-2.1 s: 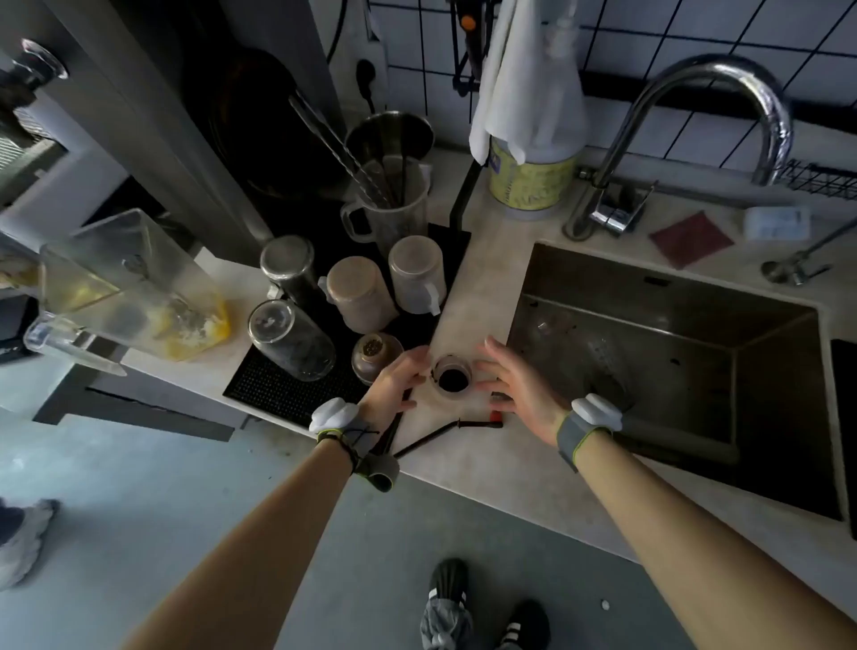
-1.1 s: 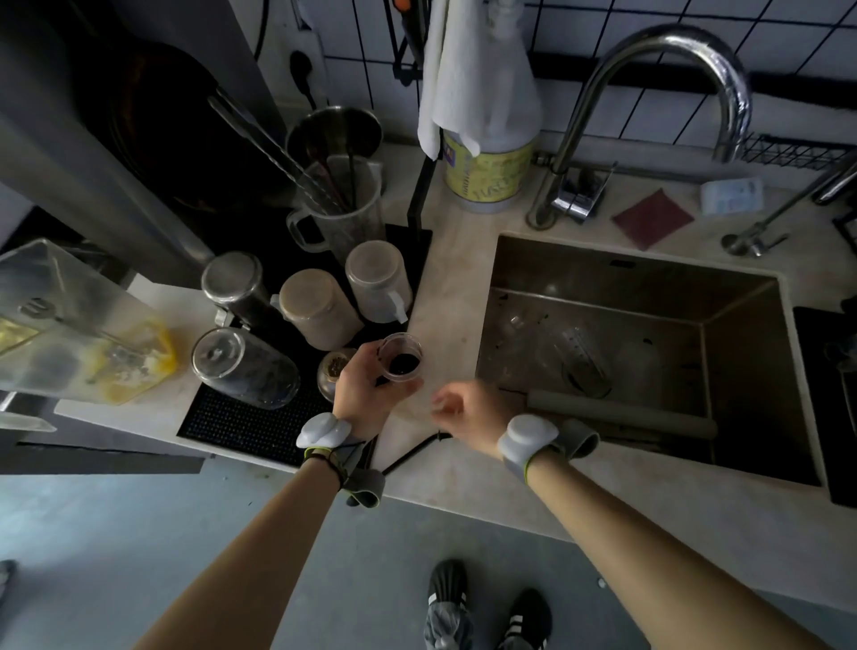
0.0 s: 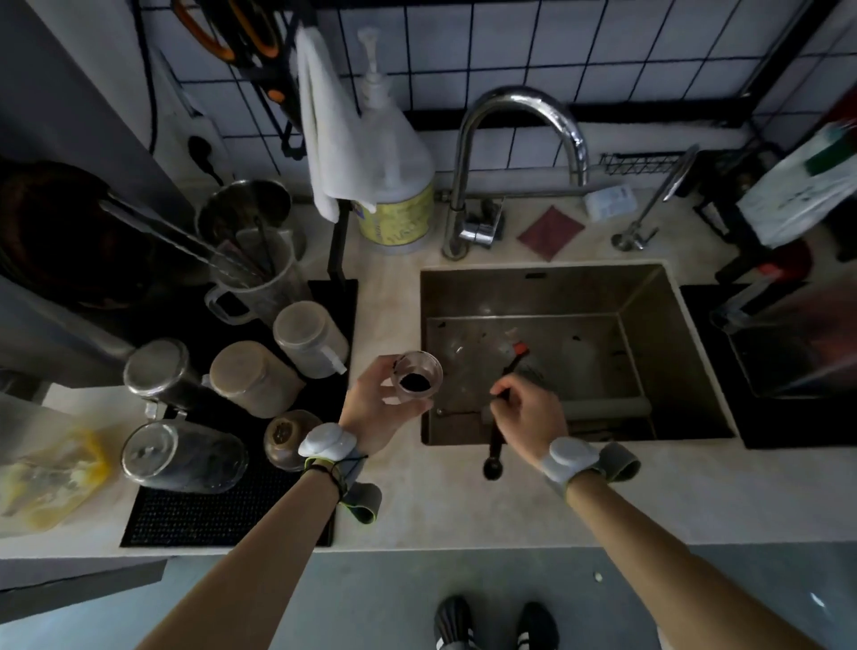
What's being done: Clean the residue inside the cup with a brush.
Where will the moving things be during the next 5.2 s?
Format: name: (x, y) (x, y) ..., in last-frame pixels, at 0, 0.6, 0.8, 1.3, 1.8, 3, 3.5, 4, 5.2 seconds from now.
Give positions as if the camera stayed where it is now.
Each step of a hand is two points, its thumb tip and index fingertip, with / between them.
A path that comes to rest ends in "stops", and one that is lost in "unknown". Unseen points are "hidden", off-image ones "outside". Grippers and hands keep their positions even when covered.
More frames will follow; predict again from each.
small transparent plastic cup: (416, 377) (490, 352) (498, 344) (496, 329) (490, 326) (511, 341) (506, 337) (524, 334) (517, 340)
black brush with red head: (501, 406) (599, 353) (609, 337) (577, 345) (563, 349) (570, 362) (595, 352) (581, 346) (563, 360)
left hand: (439, 401)/(419, 362) (504, 380)/(484, 343) (505, 371)/(491, 333) (507, 351)/(501, 311) (501, 348)/(494, 310) (509, 359)/(514, 326) (512, 358)/(507, 326) (516, 356)/(524, 324) (513, 359)/(523, 330)
right hand: (505, 399)/(503, 397) (609, 362)/(601, 338) (614, 343)/(605, 331) (591, 349)/(571, 332) (576, 348)/(558, 341) (587, 360)/(572, 353) (612, 355)/(600, 349) (588, 343)/(574, 335) (579, 352)/(568, 356)

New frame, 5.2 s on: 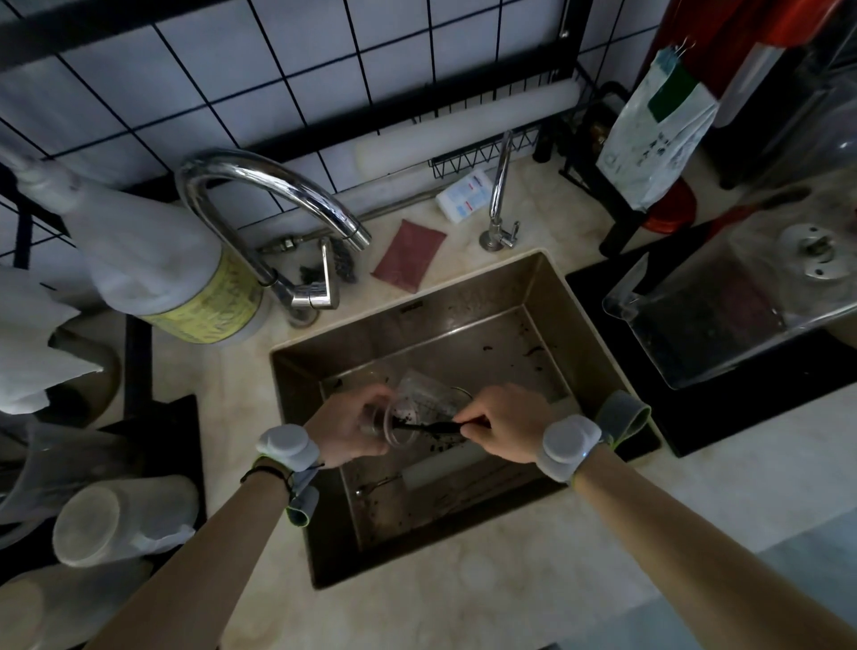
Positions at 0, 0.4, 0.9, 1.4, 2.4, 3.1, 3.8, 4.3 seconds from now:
small transparent plastic cup: (388, 422) (369, 415) (386, 417) (381, 424) (380, 400) (404, 411) (394, 404) (387, 415)
black brush with red head: (449, 428) (485, 410) (457, 421) (502, 406) (484, 404) (448, 382) (466, 389) (446, 394)
left hand: (391, 448)/(397, 402) (376, 442)/(379, 399) (385, 446)/(397, 404) (381, 446)/(372, 420) (379, 442)/(370, 399) (398, 440)/(411, 398) (405, 430)/(405, 396) (392, 434)/(394, 401)
right hand: (460, 417)/(453, 420) (494, 407)/(481, 401) (464, 415)/(449, 408) (512, 401)/(501, 396) (501, 399)/(500, 411) (455, 376)/(451, 373) (476, 377)/(477, 380) (457, 384)/(470, 398)

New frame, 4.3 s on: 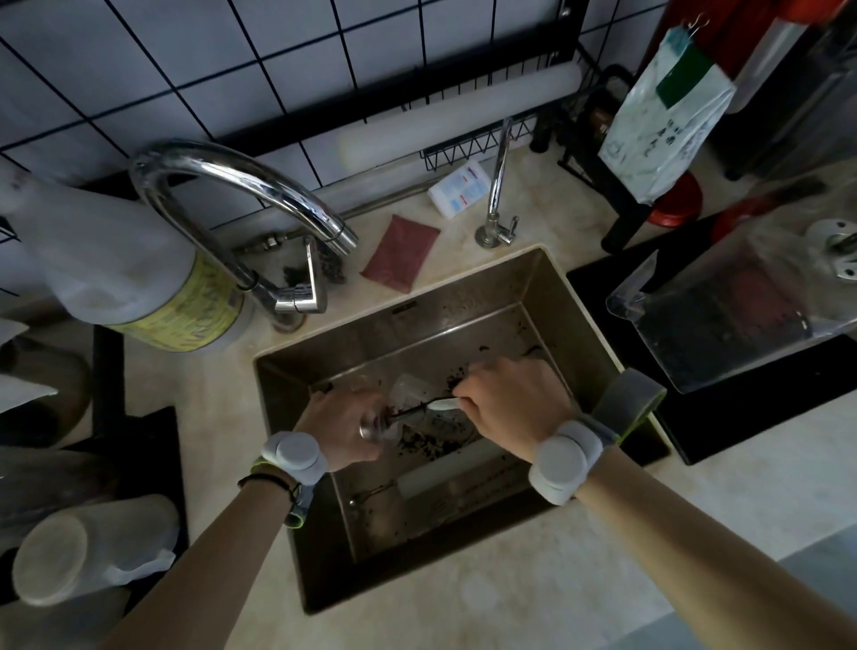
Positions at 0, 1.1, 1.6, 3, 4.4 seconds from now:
small transparent plastic cup: (380, 425) (405, 416) (408, 416) (383, 384) (385, 383)
black brush with red head: (443, 403) (515, 408) (491, 408) (477, 405) (384, 314)
left hand: (386, 445)/(388, 409) (404, 443)/(406, 410) (405, 447)/(428, 390) (368, 405)/(387, 358) (395, 407)/(376, 352)
right hand: (456, 393)/(469, 407) (528, 398)/(529, 397) (506, 402)/(496, 395) (498, 404)/(478, 393) (387, 293)/(354, 257)

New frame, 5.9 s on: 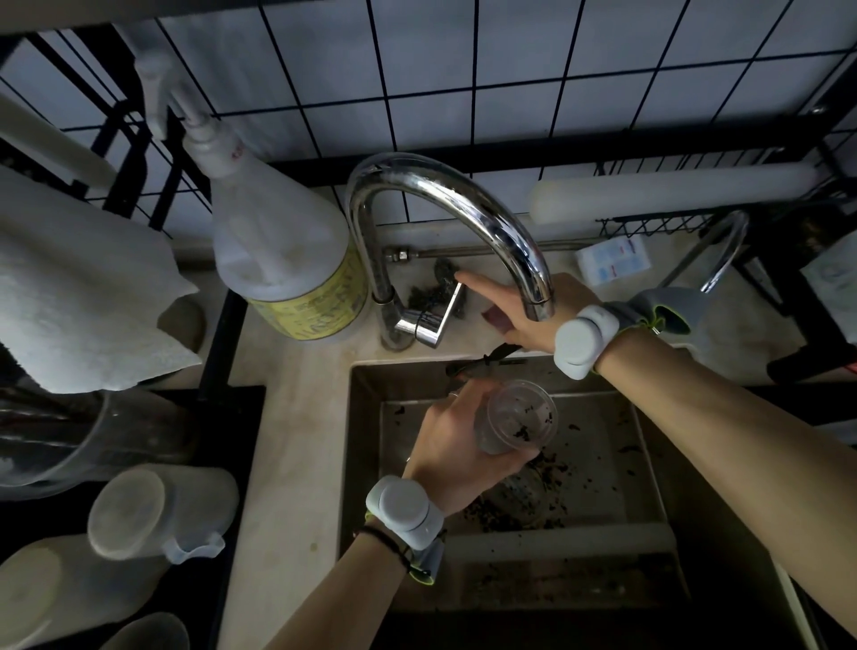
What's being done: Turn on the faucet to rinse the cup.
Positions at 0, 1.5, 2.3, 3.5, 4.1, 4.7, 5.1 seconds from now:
small transparent plastic cup: (517, 418) (514, 418) (510, 415) (500, 429) (469, 431) (489, 420) (506, 428)
black brush with red head: (499, 354) (592, 444) (602, 427) (664, 464) (638, 471) (610, 458) (594, 450)
left hand: (536, 447)/(507, 384) (525, 442)/(519, 390) (523, 444)/(519, 389) (507, 457)/(503, 398) (458, 451)/(471, 404) (499, 451)/(486, 401) (520, 458)/(497, 409)
right hand: (511, 314)/(506, 310) (611, 443)/(607, 447) (643, 459)/(640, 462) (705, 473)/(689, 458) (654, 490)/(661, 505) (619, 462)/(638, 497) (599, 448)/(612, 468)

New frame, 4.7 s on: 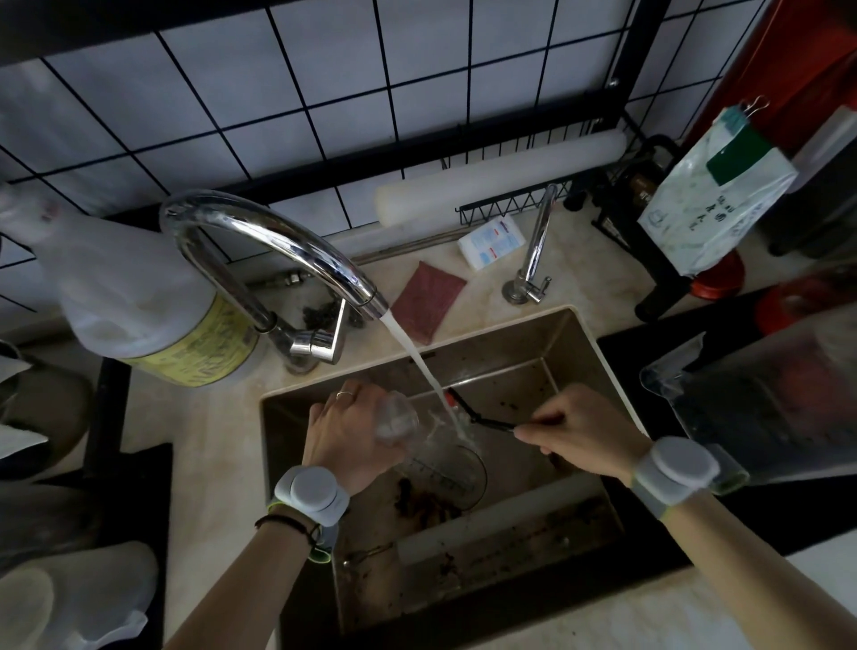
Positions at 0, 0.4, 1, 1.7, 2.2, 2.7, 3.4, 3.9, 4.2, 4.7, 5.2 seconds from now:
small transparent plastic cup: (396, 420) (412, 422) (434, 395) (435, 403) (439, 406) (439, 411) (443, 417) (454, 414) (432, 421) (395, 374) (388, 307)
black brush with red head: (506, 426) (493, 422) (537, 389) (487, 402) (487, 392) (504, 390) (519, 379) (551, 379) (535, 399) (529, 388) (526, 401)
left hand: (408, 446)/(393, 401) (427, 448)/(404, 406) (452, 421)/(434, 380) (454, 425)/(433, 388) (458, 431)/(434, 387) (460, 433)/(437, 388) (453, 437)/(436, 393) (477, 417)/(442, 403) (436, 391)/(428, 405) (414, 384)/(390, 364) (395, 316)/(376, 316)
right hand: (514, 427)/(535, 454) (496, 419)/(512, 434) (572, 386)/(572, 387) (489, 389)/(502, 384) (490, 379)/(496, 372) (507, 372)/(511, 366) (537, 368)/(540, 362) (575, 377)/(579, 372) (560, 406)/(568, 394) (542, 385)/(554, 387) (536, 395)/(552, 401)

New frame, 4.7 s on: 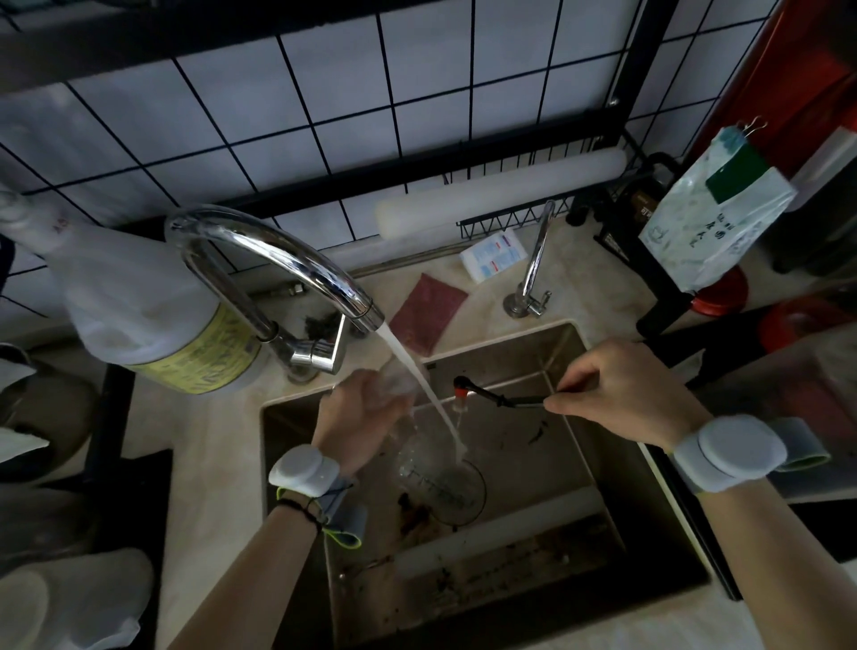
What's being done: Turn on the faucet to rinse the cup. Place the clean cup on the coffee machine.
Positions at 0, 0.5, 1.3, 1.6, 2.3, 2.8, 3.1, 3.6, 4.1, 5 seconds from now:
small transparent plastic cup: (394, 385) (388, 318) (424, 423) (423, 430) (398, 428) (407, 421) (415, 422) (483, 427) hidden hidden
black brush with red head: (526, 402) (523, 415) (499, 428) (493, 430) (484, 424) (487, 420) (503, 415) (632, 296) hidden outside
left hand: (413, 395)/(389, 374) (394, 327)/(376, 327) (437, 448)/(406, 420) (434, 457)/(409, 419) (412, 445)/(391, 399) (422, 443)/(396, 389) (441, 457)/(406, 387) (532, 497)/(487, 356) unknown
right hand: (540, 400)/(552, 402) (534, 409)/(549, 416) (513, 438)/(526, 461) (508, 454)/(515, 456) (493, 442)/(504, 437) (497, 449)/(505, 438) (526, 467)/(523, 447) (671, 403)/(647, 378) unknown

